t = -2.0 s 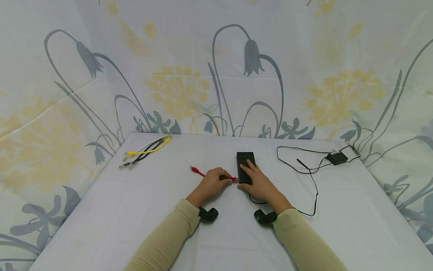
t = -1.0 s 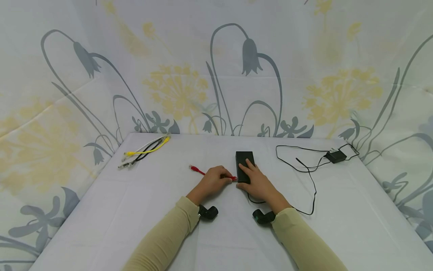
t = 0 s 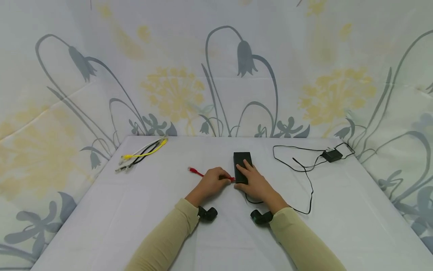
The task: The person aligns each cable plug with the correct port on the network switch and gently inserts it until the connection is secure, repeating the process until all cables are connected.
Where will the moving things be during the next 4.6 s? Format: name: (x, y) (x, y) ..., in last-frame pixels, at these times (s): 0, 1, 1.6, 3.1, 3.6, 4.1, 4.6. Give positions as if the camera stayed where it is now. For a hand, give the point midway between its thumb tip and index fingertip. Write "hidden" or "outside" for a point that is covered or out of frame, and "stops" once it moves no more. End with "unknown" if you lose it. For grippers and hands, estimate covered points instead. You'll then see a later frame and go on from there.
left hand: (233, 179) (224, 176) (211, 166) (172, 152) (168, 150) (165, 151) (164, 154)

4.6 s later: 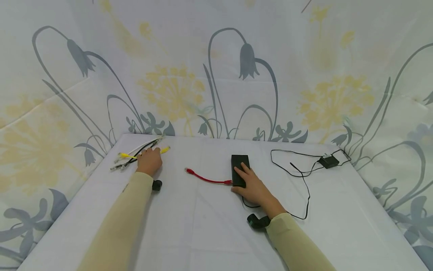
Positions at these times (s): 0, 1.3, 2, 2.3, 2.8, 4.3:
yellow ethernet cable: (139, 157) (145, 164) (149, 166) (169, 160) (185, 157) (204, 163)
left hand: (161, 154) (172, 155) (180, 152) (182, 153) (187, 157) (206, 163)

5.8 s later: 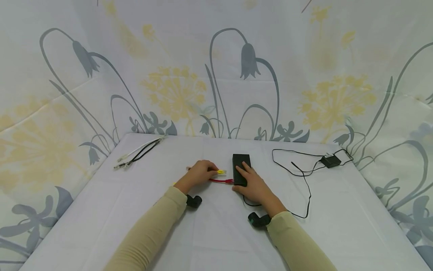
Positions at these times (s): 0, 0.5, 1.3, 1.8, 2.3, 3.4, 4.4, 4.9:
yellow ethernet cable: (219, 172) (222, 174) (225, 177) stops
left hand: (220, 172) (223, 174) (226, 176) stops

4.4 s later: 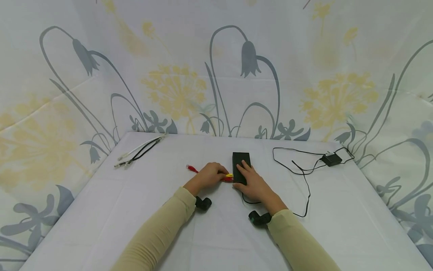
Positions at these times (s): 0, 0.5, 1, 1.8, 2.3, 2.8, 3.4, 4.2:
yellow ethernet cable: (228, 175) (228, 176) (222, 176) (206, 177) stops
left hand: (229, 174) (229, 174) (223, 175) (211, 171) (198, 168) (183, 166) (167, 164) (155, 156)

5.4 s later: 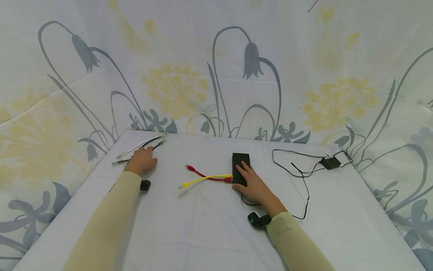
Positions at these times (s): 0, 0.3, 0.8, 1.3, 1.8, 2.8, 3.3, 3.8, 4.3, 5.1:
black ethernet cable: (137, 157) (138, 158) (145, 162) (169, 149) (165, 132) (175, 127) (192, 138) (200, 143) (203, 149) (188, 156)
left hand: (156, 153) (160, 153) (173, 157) (176, 149) (172, 131) (180, 126) (198, 137) (204, 142) (210, 149) (216, 158)

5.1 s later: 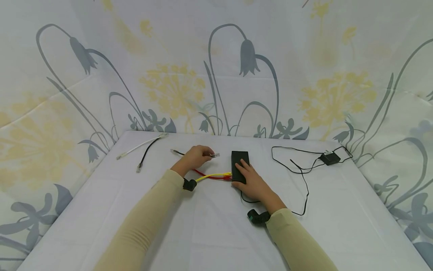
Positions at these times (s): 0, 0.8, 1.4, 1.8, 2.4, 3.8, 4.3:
black ethernet cable: (185, 155) (189, 160) (190, 163) (192, 164) stops
left hand: (215, 156) (220, 165) (222, 168) stops

